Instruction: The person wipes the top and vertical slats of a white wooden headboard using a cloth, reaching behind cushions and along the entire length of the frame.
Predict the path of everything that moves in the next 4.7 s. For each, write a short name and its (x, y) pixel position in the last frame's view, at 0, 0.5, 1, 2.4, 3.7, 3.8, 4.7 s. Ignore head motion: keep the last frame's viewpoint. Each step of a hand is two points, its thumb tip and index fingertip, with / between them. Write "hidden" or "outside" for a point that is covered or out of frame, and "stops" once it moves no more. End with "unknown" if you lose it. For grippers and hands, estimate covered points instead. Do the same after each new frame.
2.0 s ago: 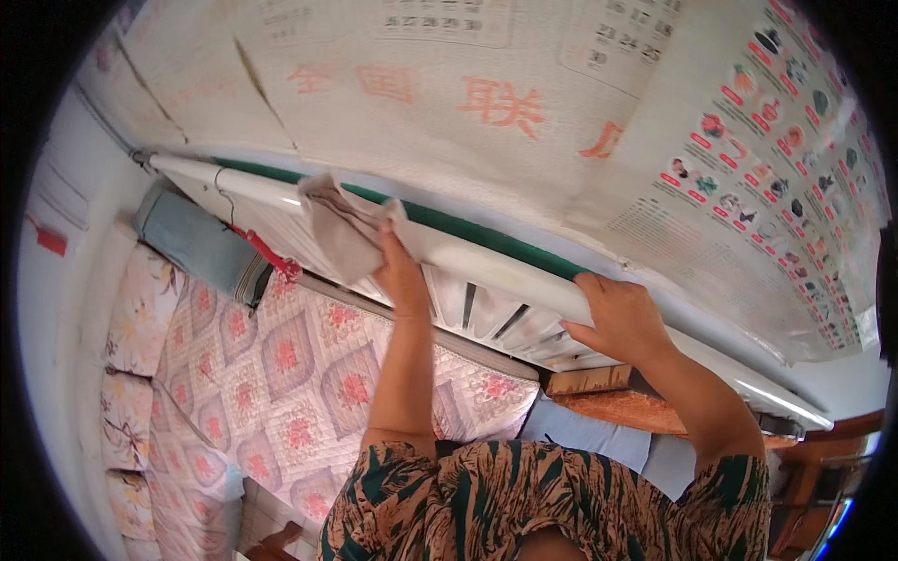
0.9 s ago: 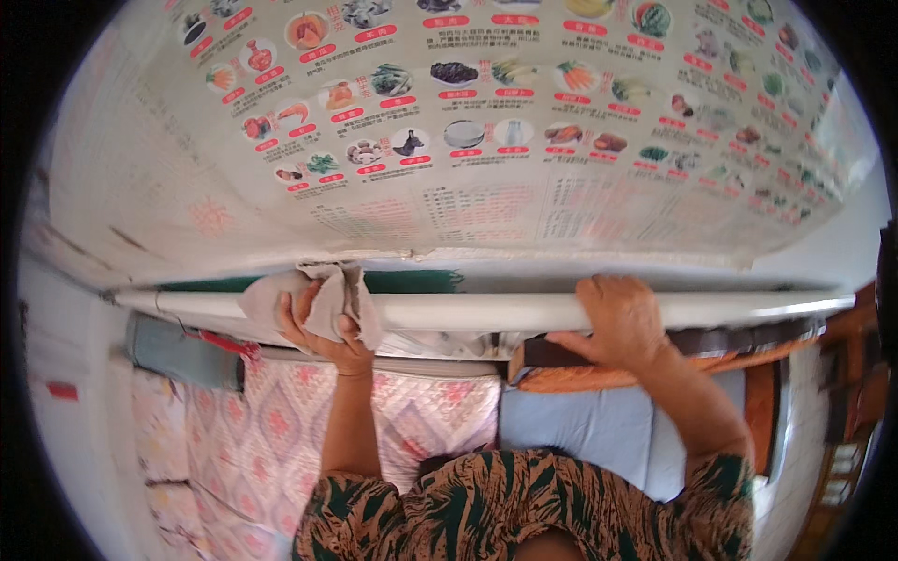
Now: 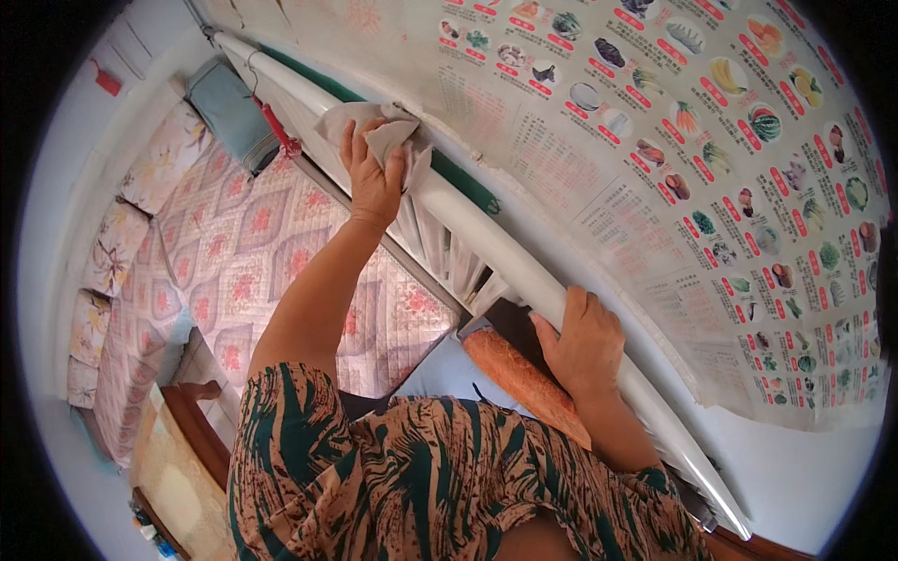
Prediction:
beige cleaning cloth: (373, 142) (468, 210) (521, 270) (394, 315) (425, 241) (402, 208) (351, 179)
left hand: (402, 151)/(403, 131) (503, 240)/(494, 202) (514, 307)/(522, 292) (381, 315)/(375, 306) (412, 225)/(405, 215) (401, 205)/(392, 190) (344, 171)/(340, 164)
right hand: (540, 318)/(572, 305) (542, 316)/(574, 299) (559, 323)/(579, 299) (457, 228)/(474, 177) (422, 200)/(439, 170) stops

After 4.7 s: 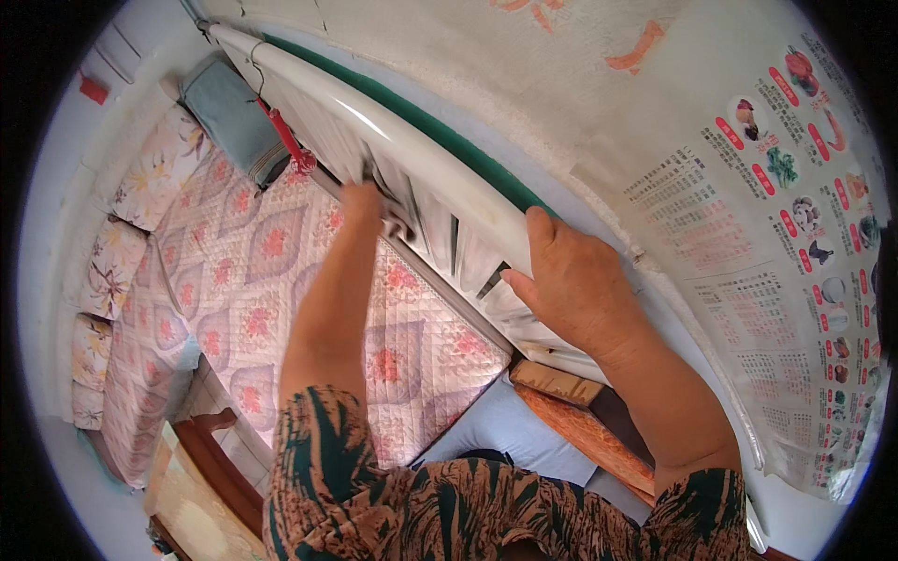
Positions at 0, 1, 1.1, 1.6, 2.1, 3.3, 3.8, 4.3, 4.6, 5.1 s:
beige cleaning cloth: (384, 203) (429, 220) (434, 212) (328, 466) (390, 401) (465, 318) (508, 370) (523, 374) (516, 387) (521, 381)
left hand: (376, 195)/(370, 185) (425, 209)/(425, 185) (404, 204)/(402, 178) (315, 464)/(317, 454) (377, 376)/(379, 385) (473, 313)/(465, 302) (507, 355)/(512, 350) (518, 358)/(517, 357) (516, 361)/(515, 361) (524, 357)/(525, 356)
right hand: (515, 274)/(540, 242) (516, 262)/(545, 224) (521, 257)/(548, 220) (558, 247)/(575, 197) (579, 250)/(598, 204) (628, 284)/(651, 222) (649, 281)/(672, 225) (639, 285)/(664, 226) (628, 281)/(651, 225) (640, 283)/(662, 226)

